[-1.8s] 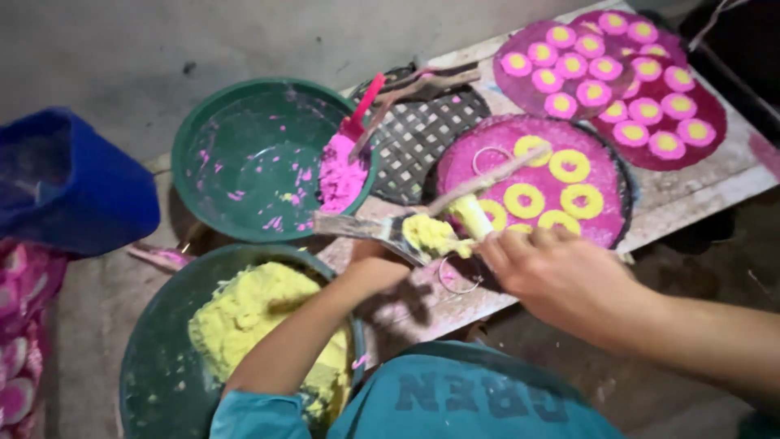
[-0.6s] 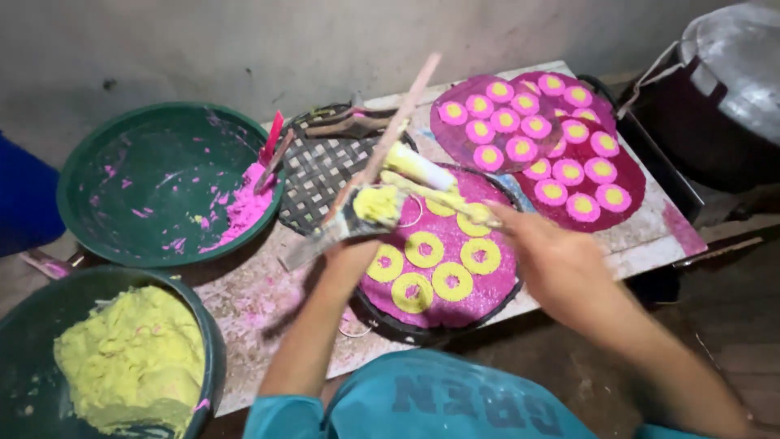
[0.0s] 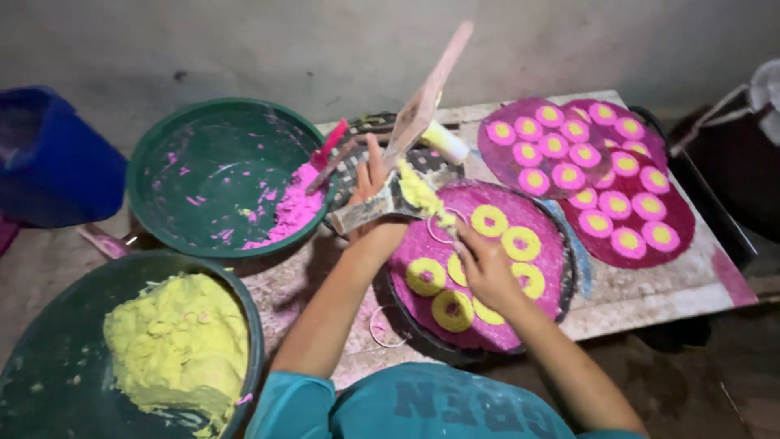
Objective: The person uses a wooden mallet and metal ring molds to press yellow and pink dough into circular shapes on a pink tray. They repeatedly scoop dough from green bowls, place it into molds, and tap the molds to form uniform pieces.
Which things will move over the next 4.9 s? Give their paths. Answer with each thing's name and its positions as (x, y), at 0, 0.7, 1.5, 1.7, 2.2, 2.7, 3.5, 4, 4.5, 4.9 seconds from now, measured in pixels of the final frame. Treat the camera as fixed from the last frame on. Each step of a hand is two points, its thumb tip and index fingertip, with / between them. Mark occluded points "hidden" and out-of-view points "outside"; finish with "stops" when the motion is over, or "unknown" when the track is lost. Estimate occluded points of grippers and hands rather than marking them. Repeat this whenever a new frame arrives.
wooden dough press with brass cylinder: (402, 171) (329, 192) (424, 312) (452, 291) (569, 279) (574, 252) (505, 262) (465, 245) (438, 239) (447, 225)
wooden stick for yellow dough: (436, 210) (331, 255) (203, 309) stops
round tray with pink liner: (481, 268) (481, 268) (481, 268) (481, 268) (464, 257) (475, 250) (465, 257) stops
thin ring mold: (447, 226) (447, 226) (447, 226) (447, 226) (447, 226) (447, 226) (428, 245) stops
left hand: (416, 192)/(399, 148) (312, 246)/(330, 239) (423, 326)/(440, 297) (454, 307)/(466, 292) (414, 187)/(410, 170) (404, 253)/(379, 227) (447, 261)/(425, 215) (399, 184)/(411, 174) (369, 181)/(381, 184) (388, 173)/(397, 178)
right hand: (457, 245)/(455, 224) (383, 174)/(338, 139) (449, 349)/(447, 305) (490, 330)/(520, 261) (547, 350)/(540, 297) (548, 319)/(536, 272) (533, 316)/(497, 300) (520, 261)/(506, 297) (473, 251)/(474, 289) (473, 238)/(480, 263)

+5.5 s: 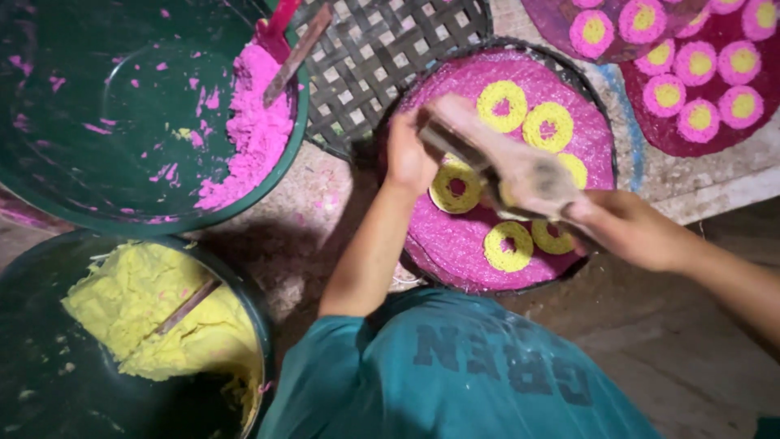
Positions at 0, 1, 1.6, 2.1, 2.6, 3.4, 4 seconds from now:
wooden dough press with brass cylinder: (518, 180) (692, 234) (648, 243) (633, 243) (537, 289) (501, 238) (505, 232)
round tray with pink liner: (500, 168) (500, 168) (517, 168) (519, 176) stops
thin ring mold: (455, 187) (470, 241) (461, 224) (447, 212) (448, 223) stops
left hand: (422, 115)/(454, 105) (480, 273)/(459, 209) (411, 206)/(391, 165) (449, 244)/(429, 180) (387, 139)/(452, 125) (359, 122)/(387, 143) (366, 126)/(392, 145)
right hand: (580, 208)/(579, 234) (736, 289)/(631, 245) (690, 275)/(610, 242) (669, 279)/(598, 242) (562, 232)/(536, 269) (517, 200)/(523, 205) (522, 191)/(534, 202)

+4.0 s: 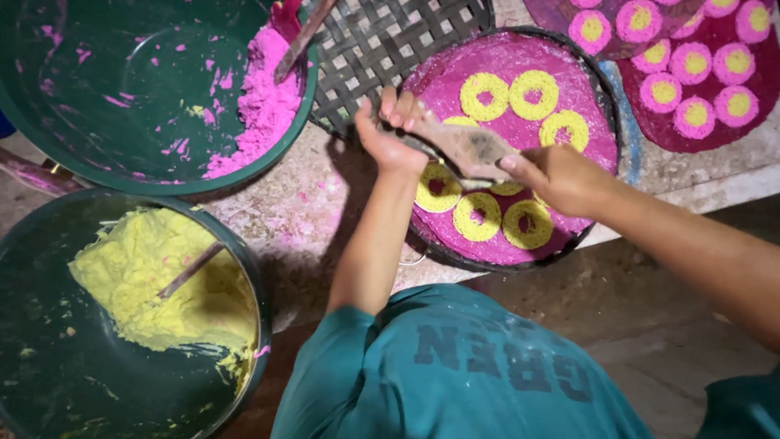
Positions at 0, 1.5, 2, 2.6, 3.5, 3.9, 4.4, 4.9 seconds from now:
wooden dough press with brass cylinder: (469, 152) (344, 37) (333, 51) stops
wooden dough press with steel cylinder: hidden outside outside (474, 144) (455, 137) (466, 111) (492, 83) (508, 67)
left hand: (363, 96)/(386, 115) (366, 243)/(319, 196) (345, 197)/(312, 166) (350, 41)/(400, 39) (353, 43)/(378, 72) (384, 32)/(401, 60) outside/(428, 11) outside/(449, 5)
right hand: (505, 161)/(518, 180) (361, 80)/(373, 37) outside (525, 157)/(514, 200) (501, 150)/(499, 182) (500, 133)/(501, 134) (530, 105)/(525, 126) (545, 80)/(546, 91)

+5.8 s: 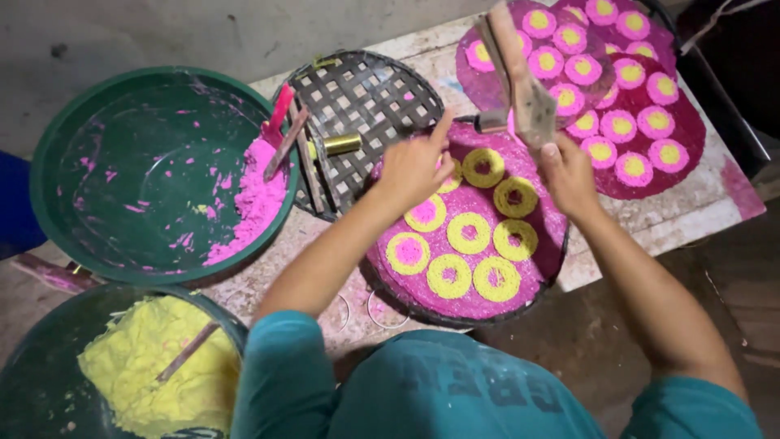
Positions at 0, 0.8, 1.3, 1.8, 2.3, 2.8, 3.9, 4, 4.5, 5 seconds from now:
wooden dough press with steel cylinder: (522, 104) outside (205, 282) (64, 202) (70, 204) (71, 219) (361, 230) (330, 226) (334, 229) (312, 207)
wooden stick for pink dough: (285, 144) (285, 144) (286, 161) (286, 174) (263, 221) (296, 224) (498, 249) (500, 262) (499, 254) (491, 215)
left hand: (446, 158)/(443, 107) outside/(311, 421) (174, 345)/(223, 314) (107, 230)/(107, 220) (117, 213)/(126, 218) (100, 238)/(70, 227) (367, 242)/(363, 206) (349, 235)/(337, 195) (344, 232)/(325, 185) (327, 220)/(318, 183)
right hand: (543, 144)/(534, 152) outside/(387, 420) (220, 172)/(188, 179) (292, 178)/(296, 176) (282, 226)/(246, 226) (302, 245)/(296, 224) (464, 288)/(433, 253) (527, 303)/(461, 244) (522, 304)/(468, 241) (555, 273)/(501, 225)

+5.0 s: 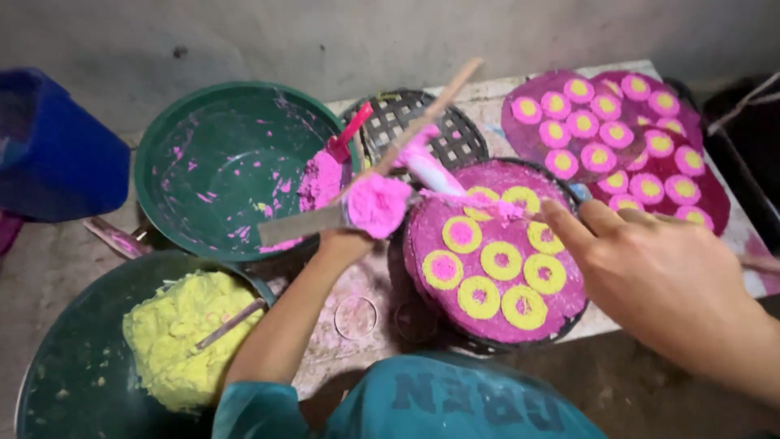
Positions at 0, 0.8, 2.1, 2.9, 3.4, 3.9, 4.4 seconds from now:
wooden dough press with steel cylinder: (380, 195) (449, 192) (390, 141) (396, 166) (346, 139) (300, 163) (526, 256)
wooden stick for pink dough: (536, 213) (571, 229) (441, 239) (543, 132) (471, 148) (357, 172) (349, 179)
left hand: (392, 207)/(388, 178) (460, 203)/(458, 159) (401, 151)/(375, 103) (389, 211)/(386, 165) (359, 186)/(356, 158) (321, 205)/(331, 202) (484, 285)/(493, 246)
right hand: (591, 252)/(548, 213) (532, 233)/(513, 203) (459, 257)/(452, 231) (571, 166)/(560, 133) (488, 169)/(476, 145) (366, 157)/(359, 157) (702, 251)/(687, 160)

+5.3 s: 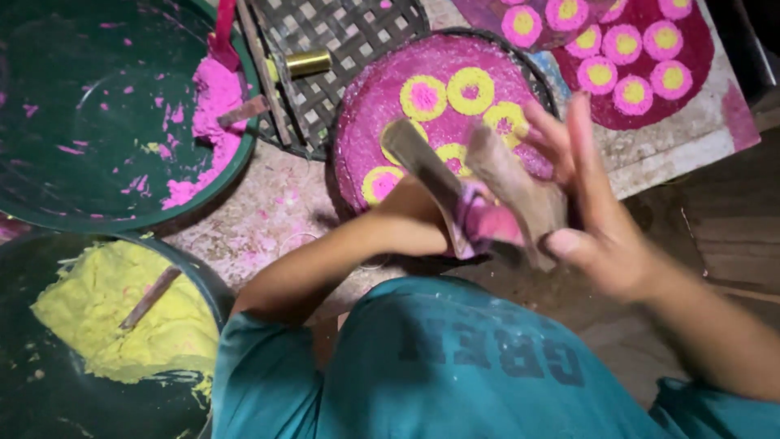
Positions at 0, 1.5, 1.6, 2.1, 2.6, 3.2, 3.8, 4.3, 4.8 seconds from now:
wooden dough press with steel cylinder: (487, 213) (500, 168) (509, 155) (501, 148) (518, 159) (634, 110) (485, 190) (471, 202) (503, 204)
round tray with pink liner: (445, 137) (445, 137) (445, 137) (445, 137) (475, 123) (483, 150) (467, 157) stops
left hand: (478, 243)/(482, 213) (400, 82)/(431, 60) (412, 67)/(443, 38) (419, 56)/(438, 63) (376, 79)/(407, 60) (376, 169)/(361, 128) (377, 106)/(423, 89) (375, 130)/(397, 131) (417, 136)/(442, 124)
right hand: (556, 244)/(553, 150) (574, 183)/(551, 209) (596, 171)/(558, 187) (557, 164)/(556, 193) (574, 178)/(526, 190) (677, 194)/(594, 153) (553, 197)/(518, 218) (530, 208)/(525, 242) (579, 211)/(545, 239)

